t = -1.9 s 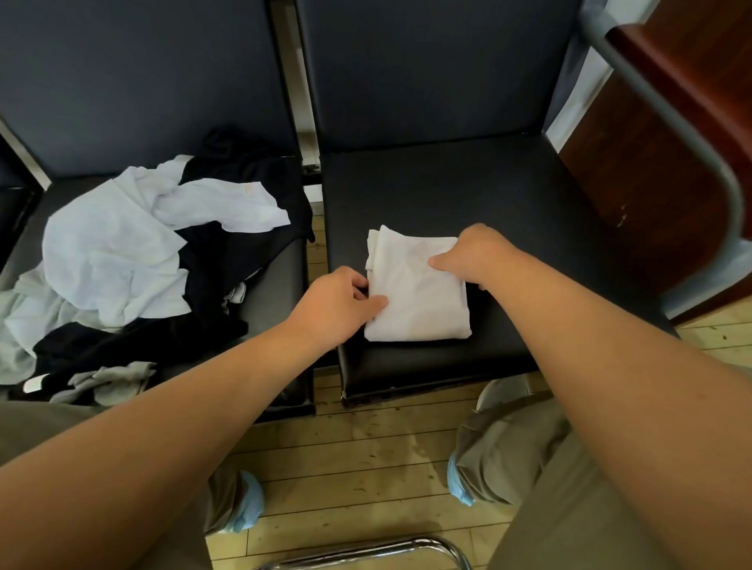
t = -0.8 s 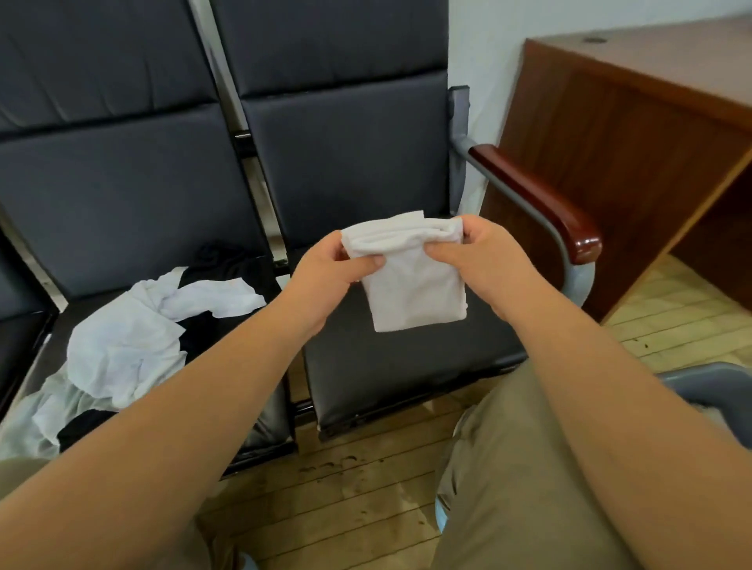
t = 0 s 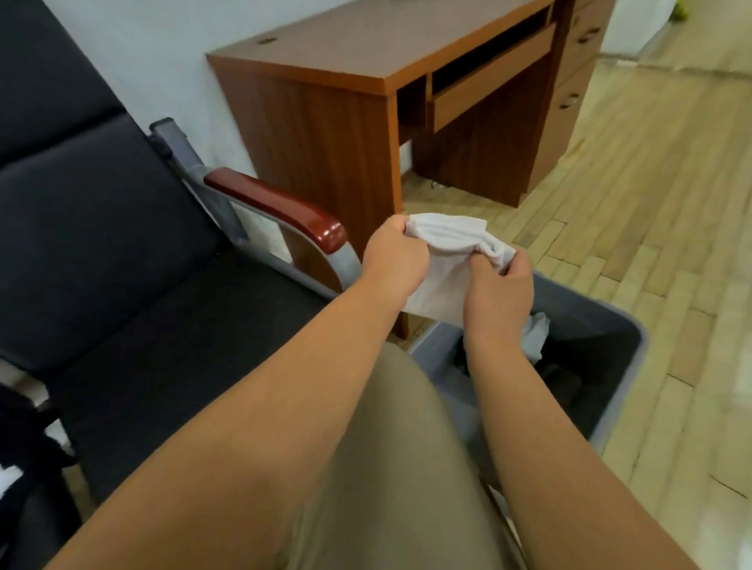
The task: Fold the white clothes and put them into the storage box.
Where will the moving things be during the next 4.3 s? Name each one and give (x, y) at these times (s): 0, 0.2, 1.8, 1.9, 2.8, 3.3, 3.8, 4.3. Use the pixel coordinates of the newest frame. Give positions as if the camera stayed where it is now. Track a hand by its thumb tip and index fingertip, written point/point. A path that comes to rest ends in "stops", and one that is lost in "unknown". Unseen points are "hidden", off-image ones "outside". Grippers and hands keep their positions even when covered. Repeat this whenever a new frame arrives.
folded white garment: (449, 264) (511, 281) (521, 332) (521, 332) hidden hidden hidden hidden
white tank top: (8, 478) (8, 478) (8, 478) (8, 478) (8, 478) (8, 478) outside outside
left hand: (412, 238)/(422, 220) (477, 255)/(484, 248) unknown
right hand: (482, 255)/(487, 246) (538, 277)/(541, 281) (470, 284)/(463, 282) (447, 270)/(441, 269) outside outside outside outside

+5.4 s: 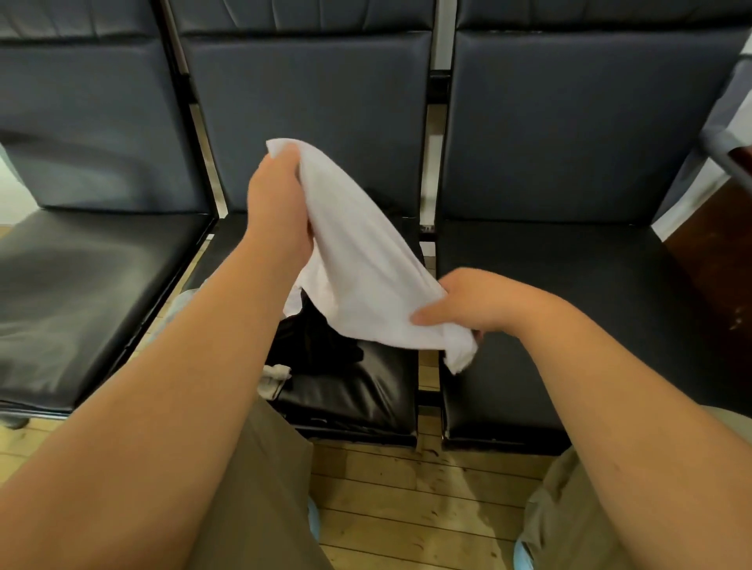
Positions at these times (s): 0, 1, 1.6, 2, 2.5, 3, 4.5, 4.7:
white tank top: (364, 264) (473, 349) (553, 402) (565, 387) (623, 404) (601, 360) (547, 361) (549, 362)
left hand: (302, 166)/(301, 175) (473, 309)/(493, 330) (518, 325)/(504, 322) (532, 333)/(494, 346) (552, 327)/(533, 308) (526, 249)/(510, 236) (504, 281)/(479, 255) (508, 278)/(487, 251)
right hand: (411, 319)/(424, 317) (518, 259)/(514, 251) (591, 350)/(622, 364) (694, 308)/(688, 319) outside outside (602, 274)/(610, 259) (603, 276)/(619, 260)

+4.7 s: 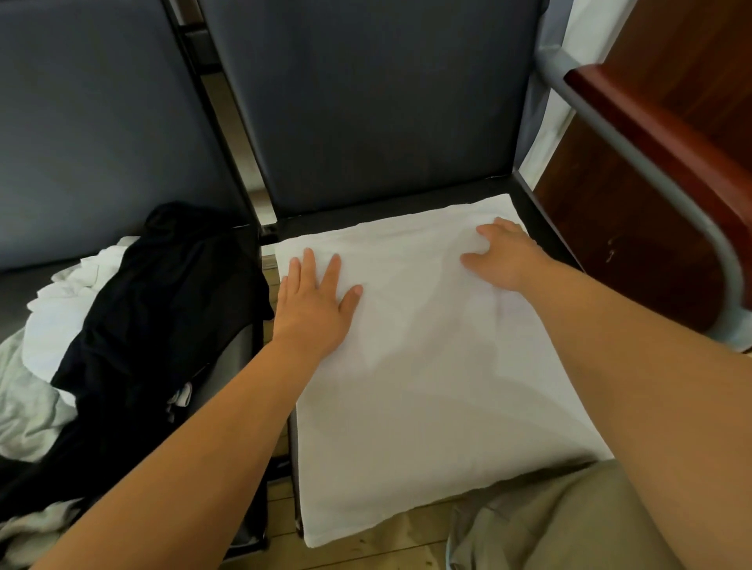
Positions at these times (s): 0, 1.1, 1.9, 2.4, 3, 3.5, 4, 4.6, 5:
white tank top: (429, 364) (431, 343) (438, 369) (440, 375) (437, 366) (434, 361) (436, 366) (434, 370) (444, 318)
left hand: (356, 285)/(332, 253) (370, 287)/(342, 255) (383, 460)/(367, 440) (430, 561)/(407, 507) (437, 528)/(421, 497) (442, 524)/(423, 507) (441, 536)/(421, 527) (469, 486)/(432, 453) (406, 299)/(390, 298)
right hand: (464, 252)/(481, 227) (481, 252)/(493, 241) (595, 444)/(603, 469) (565, 511)/(573, 481) (544, 498)/(543, 473) (538, 496)/(539, 478) (543, 528)/(560, 501) (571, 449)/(594, 417) (530, 269)/(554, 268)

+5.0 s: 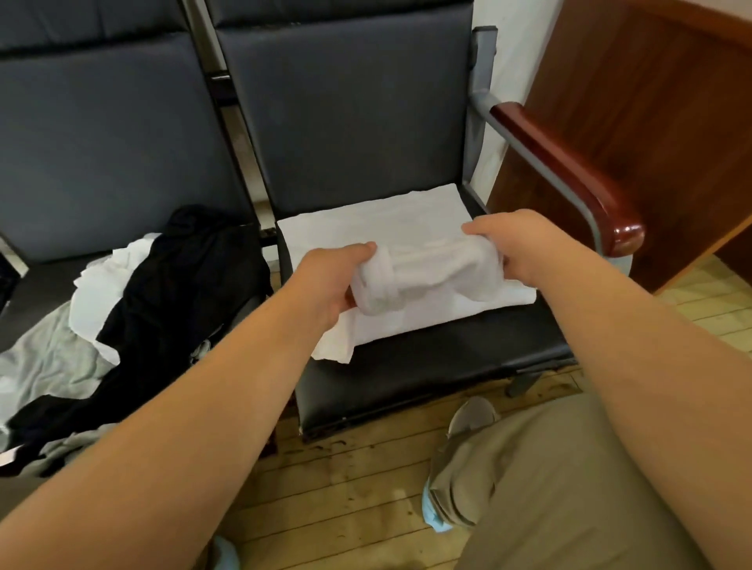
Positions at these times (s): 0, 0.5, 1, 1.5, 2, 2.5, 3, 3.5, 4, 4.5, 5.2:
white tank top: (405, 270) (393, 258) (383, 262) (383, 262) (393, 260) (389, 257) (387, 270) (382, 306) (385, 281) (357, 305) (395, 292)
left hand: (377, 248)/(366, 253) (353, 222)/(351, 224) (357, 254)/(331, 255) (295, 280)/(297, 265) (377, 299)/(376, 291) (374, 305)/(375, 291) (343, 332)/(341, 305) (308, 350)/(290, 371) (315, 357)/(298, 365) (276, 330)/(278, 333) (386, 320)/(372, 305)
right hand: (458, 227)/(478, 232) (420, 200)/(428, 204) (419, 217)/(411, 224) (435, 236)/(434, 242) (471, 255)/(481, 257) (464, 242)/(480, 219) (421, 305)/(428, 296) (347, 270)/(357, 279) (289, 268)/(304, 247) (294, 221)/(279, 222) (375, 226)/(366, 228)

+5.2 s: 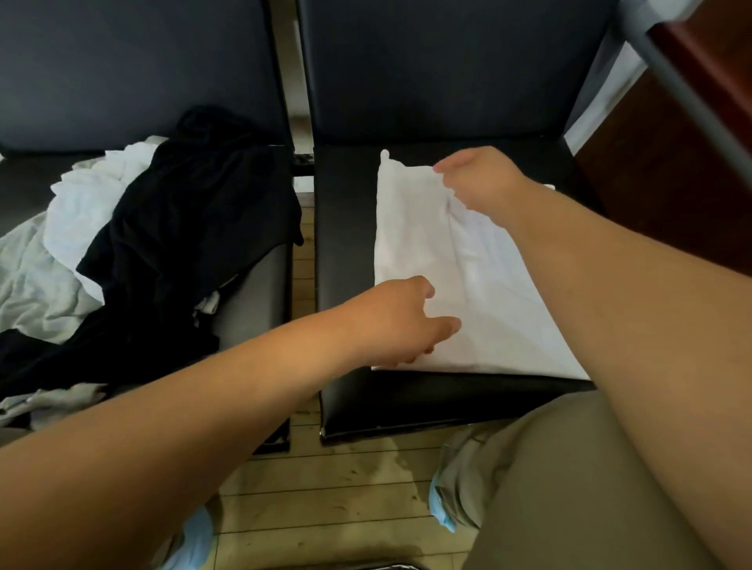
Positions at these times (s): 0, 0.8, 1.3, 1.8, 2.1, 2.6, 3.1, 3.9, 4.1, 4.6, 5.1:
white tank top: (458, 270) (424, 272) (408, 259) (414, 230) (377, 243) (374, 249) (385, 243) (392, 274) (397, 277) (397, 286) (389, 290)
left hand: (458, 318)/(433, 287) (392, 305)/(397, 294) (461, 380)/(456, 366) (380, 275)/(422, 252) (314, 263)/(327, 266) (321, 281)/(299, 257) (346, 302)/(356, 295) (361, 309)/(369, 286) (376, 257)/(385, 242) (375, 270)/(355, 224) (370, 273)/(337, 255)
right hand: (451, 178)/(437, 176) (471, 189)/(464, 192) (537, 240)/(551, 245) (491, 168)/(507, 111) (433, 154)/(418, 136) (405, 178)/(385, 178) (363, 374)/(388, 284) (430, 310)/(433, 309) (433, 264)/(426, 250) (439, 250)/(429, 243) (413, 268)/(442, 260)

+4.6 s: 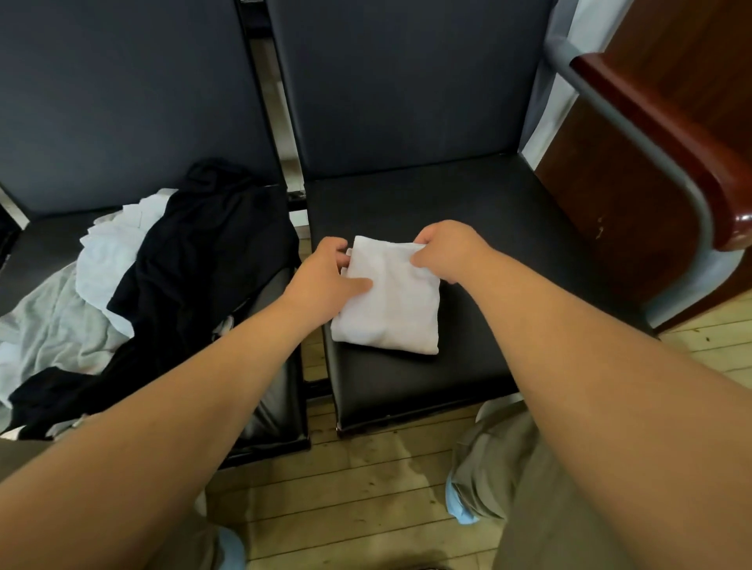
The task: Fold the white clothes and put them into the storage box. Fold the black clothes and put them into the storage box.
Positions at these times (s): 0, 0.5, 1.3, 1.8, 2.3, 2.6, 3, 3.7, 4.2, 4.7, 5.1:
white tank top: (391, 296) (385, 301) (572, 226) outside outside outside (653, 514) (653, 514) hidden hidden hidden
black garment: (200, 270) (200, 270) (200, 270) (200, 270) (200, 270) (200, 270) (200, 270) (200, 270) (200, 270) (200, 270) (201, 254)
left hand: (370, 279)/(348, 243) (366, 283)/(335, 272) (603, 199)/(587, 182) outside outside outside outside (712, 311)/(684, 317) (276, 235)/(287, 248) (210, 308)/(191, 262) (200, 313)/(204, 301)
right hand: (423, 256)/(414, 252) (402, 274)/(427, 266) (697, 203)/(711, 180) outside outside outside outside outside (329, 180)/(330, 201) (250, 260)/(252, 272) (272, 264)/(276, 267)

